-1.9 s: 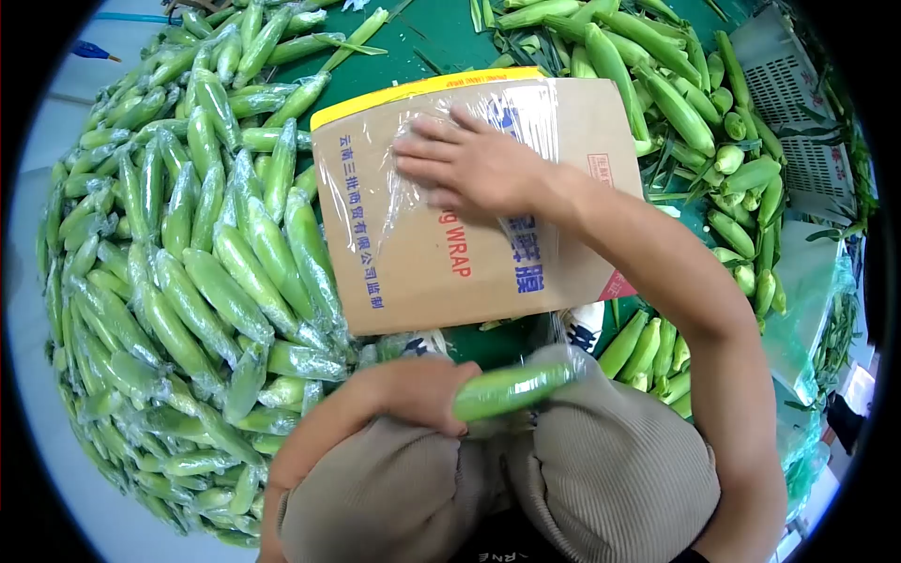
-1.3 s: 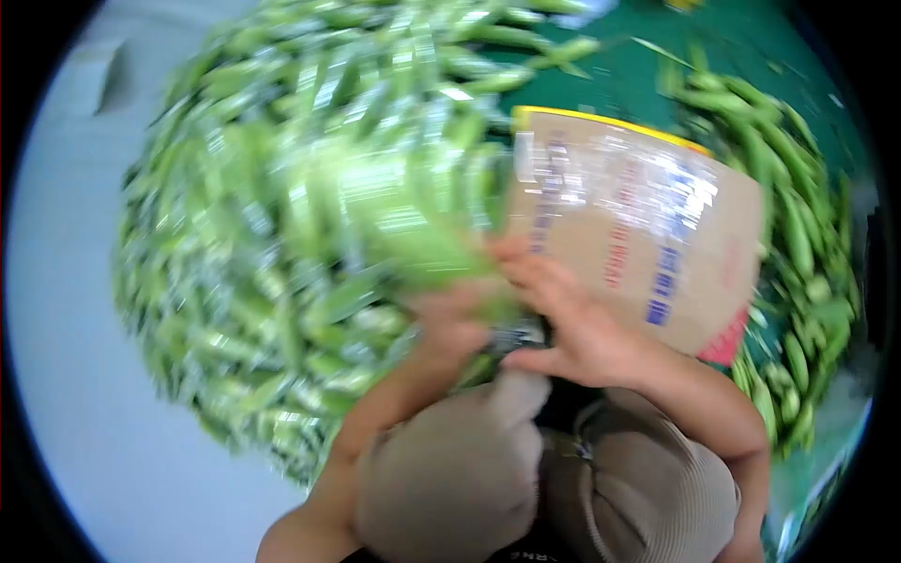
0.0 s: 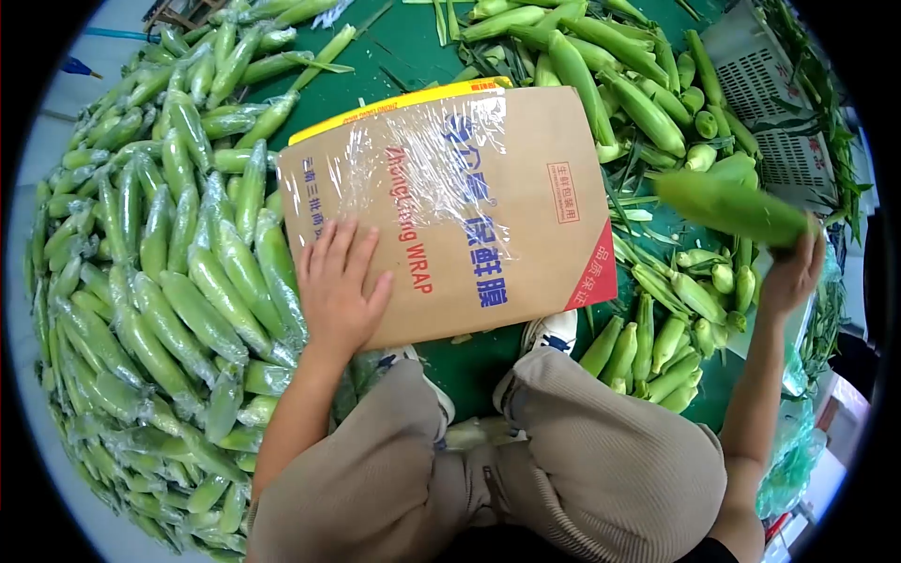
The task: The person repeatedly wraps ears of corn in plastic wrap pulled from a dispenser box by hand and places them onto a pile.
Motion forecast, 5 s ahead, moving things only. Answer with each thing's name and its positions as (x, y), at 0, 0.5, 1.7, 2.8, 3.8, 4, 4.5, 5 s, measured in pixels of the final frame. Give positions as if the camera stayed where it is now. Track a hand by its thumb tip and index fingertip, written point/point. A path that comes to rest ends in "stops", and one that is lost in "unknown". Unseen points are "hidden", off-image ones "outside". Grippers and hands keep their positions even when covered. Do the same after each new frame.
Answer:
green ear of corn: (732, 208) (390, 149) (419, 278) (469, 421) hidden hidden hidden hidden
green ear of corn: hidden hidden hidden hidden (716, 270) (705, 261) (748, 267) (404, 197)
left hand: (381, 277)/(369, 232) (358, 191)/(360, 134) (408, 289)/(389, 254) (426, 455)/(448, 416) (341, 457)/(347, 421) (336, 406)/(352, 388) (386, 263)/(370, 212) (379, 238)/(383, 172)
right hand: (795, 229)/(791, 206) (520, 237)/(498, 174) (457, 303)/(429, 234) (395, 227)/(365, 177) (692, 221)/(701, 211) (702, 274)/(707, 255) (805, 257)/(821, 247) (462, 201)/(473, 148)

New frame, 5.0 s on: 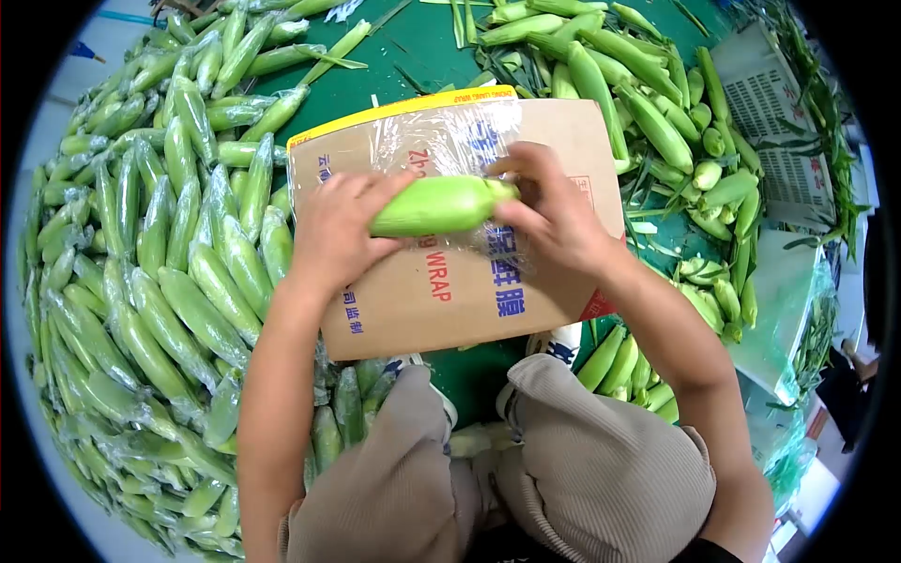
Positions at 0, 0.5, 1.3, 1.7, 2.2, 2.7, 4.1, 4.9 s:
green ear of corn: (436, 205) (442, 207) (439, 289) (418, 145) (481, 271) (449, 420) (432, 369) (432, 369)
green ear of corn: hidden hidden hidden hidden hidden hidden (610, 228) (467, 225)
left hand: (399, 244)/(408, 176) (400, 251)/(417, 174) (402, 312)/(386, 278) (410, 166)/(414, 108) (432, 306)/(440, 257) (421, 450)/(455, 383) (370, 275)/(349, 250) (421, 261)/(431, 195)
right hand: (493, 212)/(503, 158) (576, 182)/(565, 173) (482, 318)/(480, 259) (441, 170)/(441, 115) (428, 236)/(385, 186) (483, 430)/(443, 376) (619, 278)/(629, 195) (567, 202)/(560, 192)

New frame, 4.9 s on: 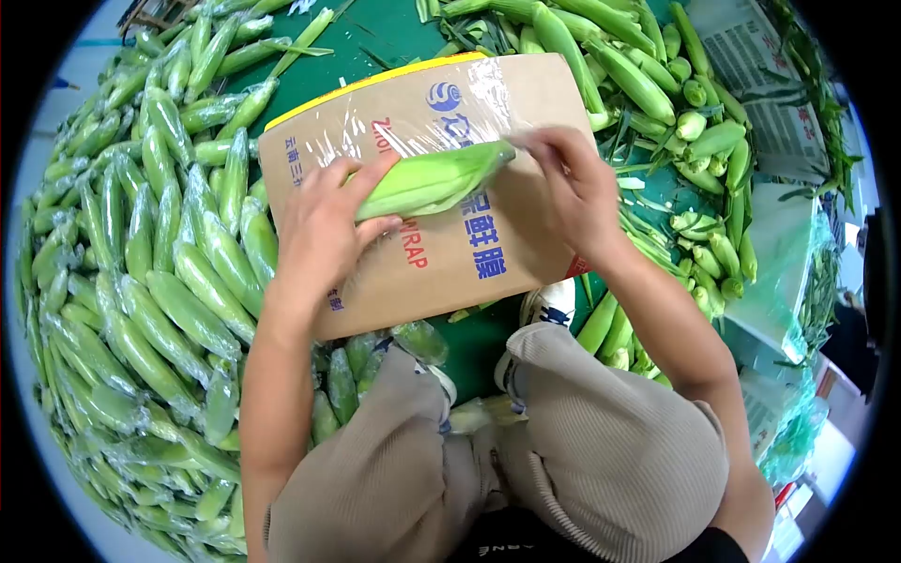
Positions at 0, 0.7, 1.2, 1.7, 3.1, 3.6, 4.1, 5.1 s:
green ear of corn: (429, 183) (413, 238) (384, 137) (459, 247) (471, 366) (482, 347) stops
green ear of corn: hidden hidden hidden hidden (645, 291) (689, 224) (400, 163) (396, 185)
left hand: (390, 228)/(393, 159) (340, 283)/(331, 255) (383, 151)/(366, 91) (401, 278)/(410, 237) (465, 385)/(478, 343) (363, 286)/(336, 244) (371, 203)/(374, 137) (382, 229)/(375, 158)
right hand: (534, 150)/(525, 141) (467, 258)/(470, 206) (400, 163)/(412, 115) (387, 201)/(348, 158) (637, 283)/(649, 282) (743, 239)/(739, 206) (522, 264)/(495, 218) (461, 163)/(461, 141)

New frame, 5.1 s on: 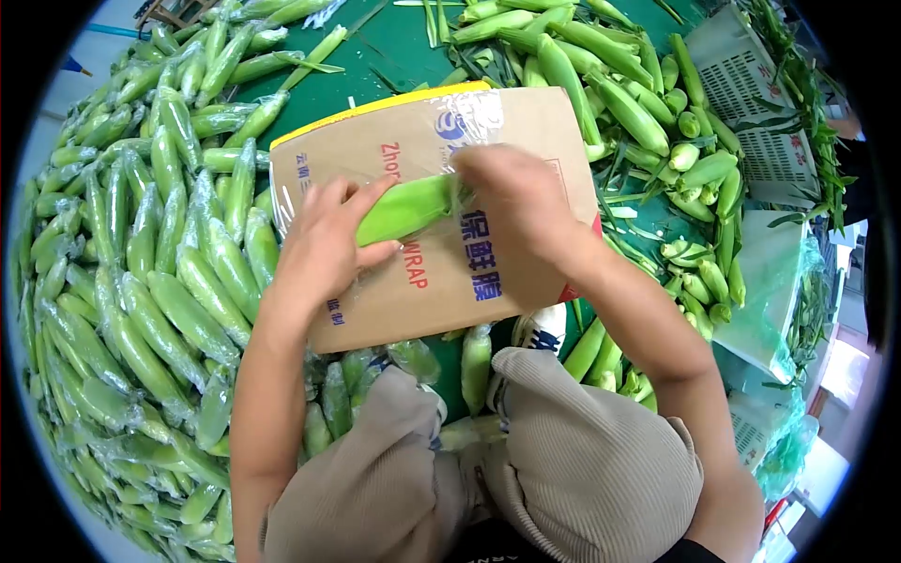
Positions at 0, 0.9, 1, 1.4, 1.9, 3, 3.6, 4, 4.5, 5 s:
green ear of corn: (404, 208) (411, 261) (376, 222) (360, 198) (445, 376) (455, 351) (458, 365) stops
green ear of corn: hidden hidden hidden hidden hidden hidden (702, 384) (654, 361) (654, 361) (676, 254)
left hand: (388, 248)/(385, 181) (390, 315)/(361, 272) (364, 237)/(340, 208) (360, 206)/(369, 154) (417, 422)/(441, 372) (456, 418)/(469, 417) (457, 371)/(464, 366) (397, 301)/(396, 277) (413, 300)/(413, 286) (379, 287)/(366, 270)
right hand: (466, 191)/(467, 170) (434, 287)/(416, 215) (407, 245)/(404, 159) (401, 232)/(415, 178) (381, 250)/(346, 198) (510, 366)/(508, 327) (722, 365)/(727, 349) (699, 318)/(704, 304) (595, 303)/(623, 306) (642, 301)/(667, 272)

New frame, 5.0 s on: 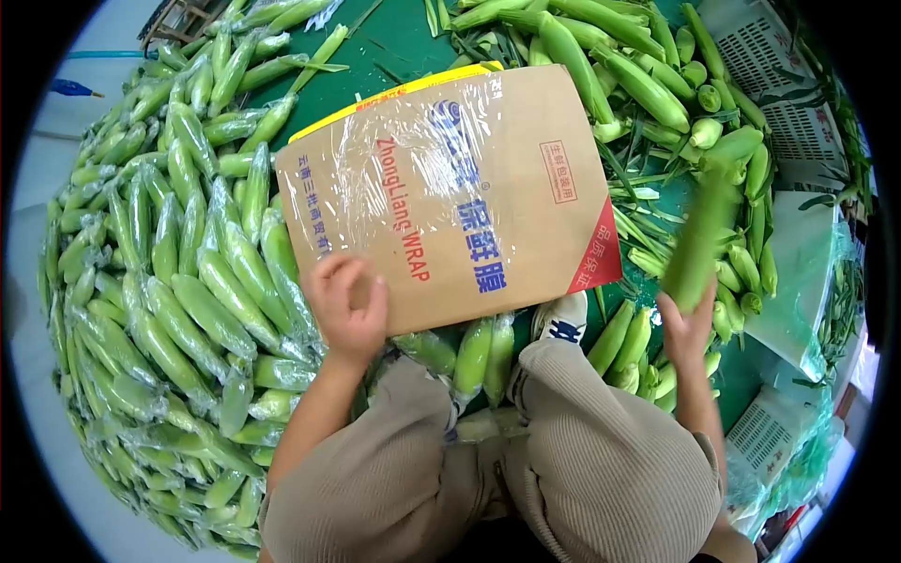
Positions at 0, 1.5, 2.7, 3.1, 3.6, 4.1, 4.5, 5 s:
green ear of corn: (700, 239) (387, 182) (369, 159) (439, 197) (480, 398) (383, 362) (457, 370) (447, 374)
green ear of corn: hidden hidden hidden hidden hidden (674, 348) (637, 344) (626, 192)
left hand: (379, 282)/(363, 266) (386, 218)/(383, 143) (329, 114)/(299, 79) (388, 220)/(392, 181) (433, 434)/(464, 390) (340, 362)/(359, 333) (456, 384)/(471, 359) (337, 247)/(288, 202)
right hand: (660, 291)/(687, 260) (431, 188)/(405, 136) (411, 188)/(393, 126) (383, 130)/(382, 110) (418, 313)/(381, 267) (439, 417)/(405, 371) (631, 330)/(654, 322) (679, 213)/(696, 137)

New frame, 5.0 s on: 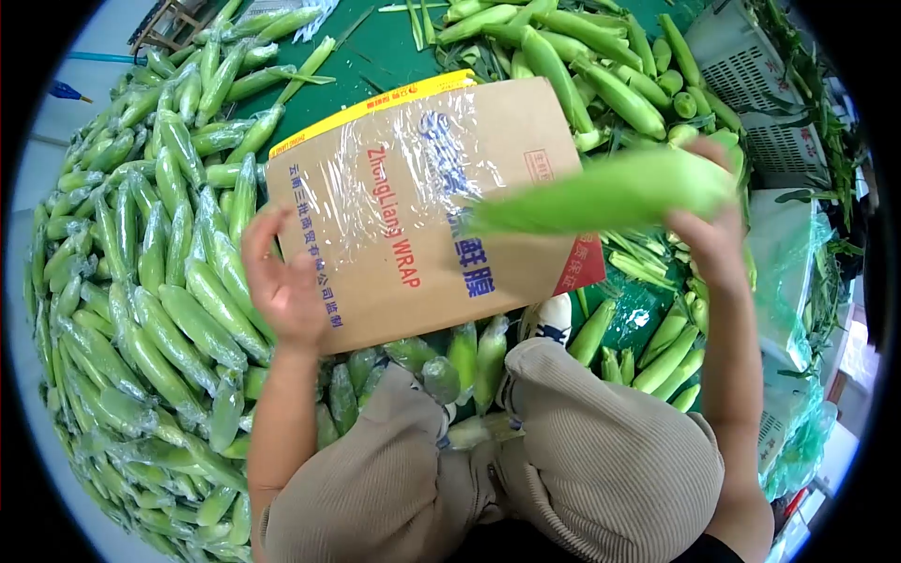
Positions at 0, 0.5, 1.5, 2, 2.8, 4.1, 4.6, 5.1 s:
green ear of corn: (608, 194) (398, 165) (398, 278) (361, 127) (456, 384) (380, 377) stops
green ear of corn: hidden hidden hidden hidden hidden (660, 215) (379, 137) (395, 147)
left hand: (335, 251)/(286, 207) (389, 202)/(396, 136) (350, 294)/(345, 272) (369, 148)/(359, 100) (418, 435)/(439, 370) (340, 238)/(329, 208) (361, 180)/(351, 115) (361, 190)/(366, 128)
right hand: (659, 211)/(672, 141) (506, 200)/(483, 179) (459, 291)/(417, 241) (400, 146)/(374, 90) (403, 303)/(368, 248) (634, 242)/(650, 226) (426, 154)/(401, 93) (512, 147)/(498, 136)

